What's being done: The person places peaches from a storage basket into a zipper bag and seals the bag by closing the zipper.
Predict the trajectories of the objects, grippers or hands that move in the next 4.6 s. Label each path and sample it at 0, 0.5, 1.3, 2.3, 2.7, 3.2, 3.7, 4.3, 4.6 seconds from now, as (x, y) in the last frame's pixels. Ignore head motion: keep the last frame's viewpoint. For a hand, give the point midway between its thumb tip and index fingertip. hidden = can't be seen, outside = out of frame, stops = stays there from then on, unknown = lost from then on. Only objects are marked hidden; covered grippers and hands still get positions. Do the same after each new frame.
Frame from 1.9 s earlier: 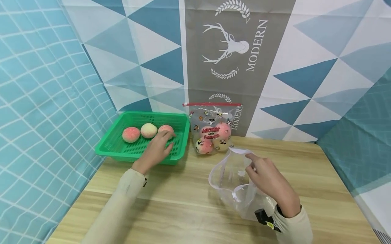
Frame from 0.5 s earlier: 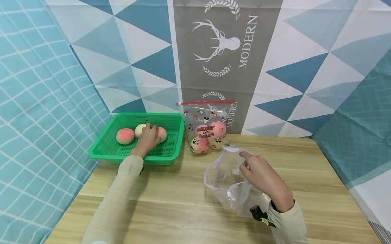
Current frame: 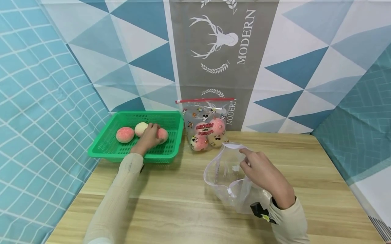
pink peach: (161, 136) (162, 136) (156, 138) (156, 130) (162, 131) (169, 135) (177, 139) (186, 144) (193, 148)
left hand: (158, 133) (159, 134) (153, 137) (151, 129) (159, 130) (167, 134) (175, 139) (185, 145) (190, 149)

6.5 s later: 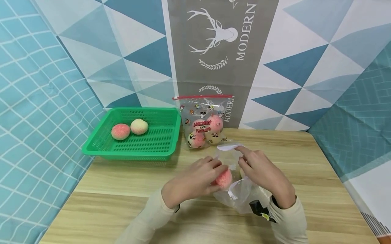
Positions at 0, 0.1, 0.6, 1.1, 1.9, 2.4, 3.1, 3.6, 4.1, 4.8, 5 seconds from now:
pink peach: (223, 178) (223, 179) (223, 181) (223, 181) (229, 182) (248, 190) stops
left hand: (221, 181) (221, 182) (222, 183) (222, 183) (222, 182) (221, 184) (218, 175) (201, 162) (177, 151) (147, 141) (145, 142)
right hand: (234, 154) (234, 155) (234, 156) (233, 156) (234, 155) (240, 149) stops

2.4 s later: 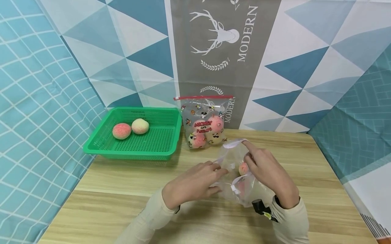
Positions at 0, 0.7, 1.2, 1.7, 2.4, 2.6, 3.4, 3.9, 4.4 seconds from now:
left hand: (222, 184) (218, 174) (201, 162) (178, 151) (148, 140) (146, 142) (138, 140) (133, 135) (123, 133)

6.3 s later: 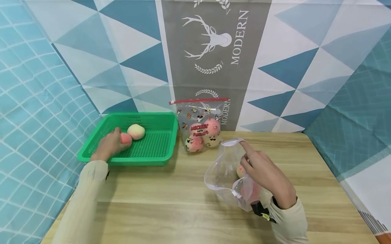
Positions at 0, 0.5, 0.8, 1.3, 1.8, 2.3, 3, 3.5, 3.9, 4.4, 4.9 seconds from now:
pink and yellow peach: (125, 140) (124, 139) (124, 140) (124, 141) (128, 141) (130, 141) (136, 142) (145, 147) (148, 151) (162, 159) (182, 168)
left hand: (120, 138) (120, 137) (120, 139) (121, 139) (126, 139) (128, 140) (132, 141) (141, 149) (145, 153) (159, 161) (180, 171)

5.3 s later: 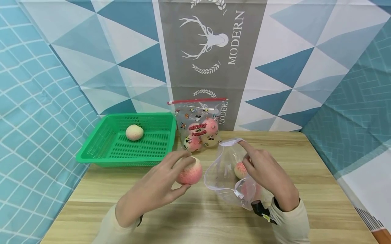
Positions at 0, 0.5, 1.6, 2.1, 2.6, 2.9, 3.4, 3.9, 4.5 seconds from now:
pink and yellow peach: (190, 171) (204, 176) (225, 183) (228, 185) (227, 182) (229, 180) stops
left hand: (189, 176) (204, 180) (224, 186) (227, 186) (226, 185) (225, 185) (220, 185) (218, 188) (216, 181)

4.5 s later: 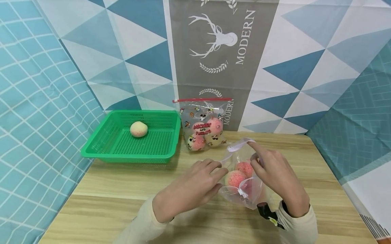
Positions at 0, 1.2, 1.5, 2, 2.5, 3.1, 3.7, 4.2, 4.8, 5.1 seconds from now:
translucent white zipper bag: (239, 176) (234, 176) (232, 177) (233, 177) (231, 178) stops
left hand: (221, 182) (193, 150) (188, 143) (190, 142) (171, 137) (160, 134) (151, 133) (141, 130) stops
right hand: (248, 151) (245, 151) (244, 151) (244, 153) (242, 153) (242, 153) (241, 154) (237, 155) stops

